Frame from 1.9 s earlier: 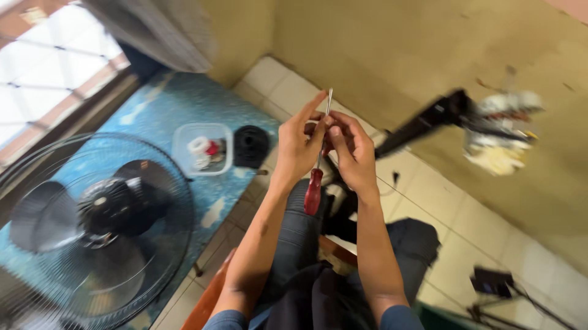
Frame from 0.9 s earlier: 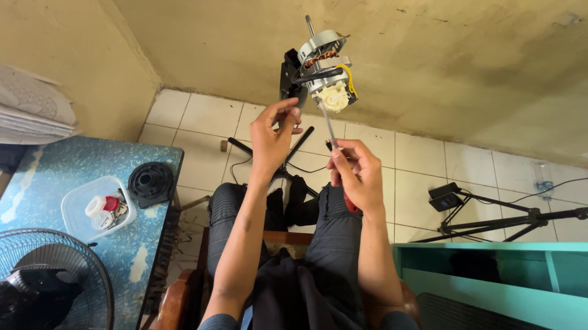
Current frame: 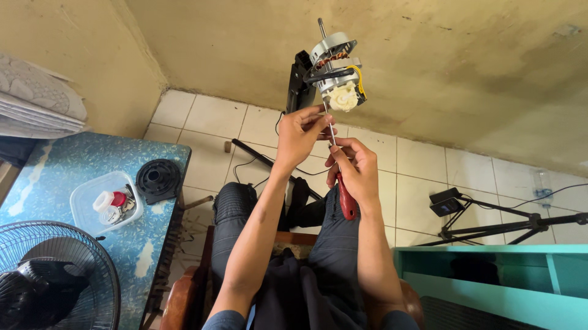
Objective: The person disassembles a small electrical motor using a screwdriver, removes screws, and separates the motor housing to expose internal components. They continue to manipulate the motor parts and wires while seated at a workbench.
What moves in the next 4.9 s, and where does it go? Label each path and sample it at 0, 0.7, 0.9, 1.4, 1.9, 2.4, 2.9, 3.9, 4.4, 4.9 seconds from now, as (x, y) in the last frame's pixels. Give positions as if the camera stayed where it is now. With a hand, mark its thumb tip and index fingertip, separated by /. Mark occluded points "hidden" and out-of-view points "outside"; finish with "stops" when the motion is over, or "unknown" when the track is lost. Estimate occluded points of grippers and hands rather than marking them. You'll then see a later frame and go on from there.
red-handled screwdriver: (339, 171) (339, 166) (335, 167) (335, 156) (338, 153) (335, 165) (337, 164) (330, 165) stops
left hand: (327, 118)/(327, 106) (328, 114)/(331, 111) (322, 112)/(326, 108) (325, 110)/(328, 106) (331, 112)/(332, 110) (326, 109)/(329, 109) (328, 116)/(329, 119) stops
right hand: (333, 148)/(330, 146) (335, 147)/(330, 142) (339, 152)/(320, 154) (330, 153)/(318, 160) (333, 149)/(331, 147) (333, 157)/(321, 155) (341, 158)/(327, 154) (331, 169)/(321, 158) (336, 165)/(326, 156) (334, 170)/(323, 162)

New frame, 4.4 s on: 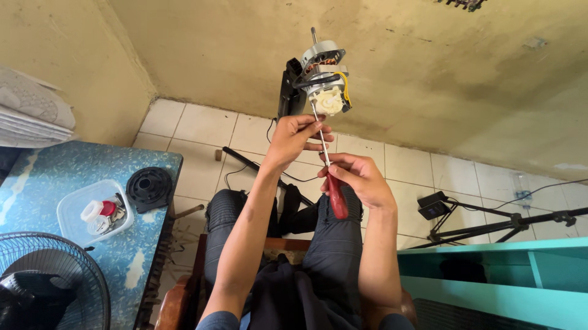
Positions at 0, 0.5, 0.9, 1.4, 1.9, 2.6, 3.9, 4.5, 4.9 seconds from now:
left hand: (319, 124)/(325, 121) (318, 127)/(325, 120) (324, 128)/(324, 117) (321, 121)/(311, 103) stops
right hand: (331, 168)/(321, 160) (330, 172)/(319, 165) (337, 161)/(325, 162) (328, 159)/(326, 161) (326, 159)/(332, 160) (330, 157)/(333, 157) (327, 155)/(330, 148) (327, 154)/(331, 148) (326, 149)/(327, 144)

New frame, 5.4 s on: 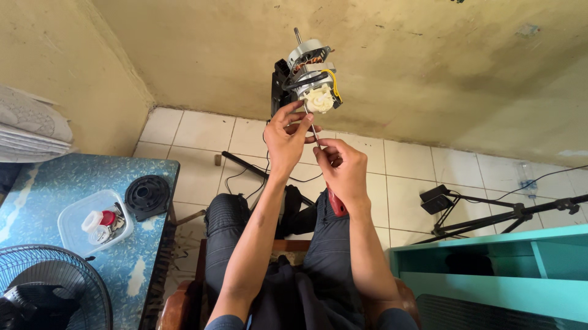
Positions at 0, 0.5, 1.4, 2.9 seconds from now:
right hand: (317, 150)/(319, 144) (315, 147)/(311, 155) (317, 147)/(316, 156) (321, 145)/(318, 149)

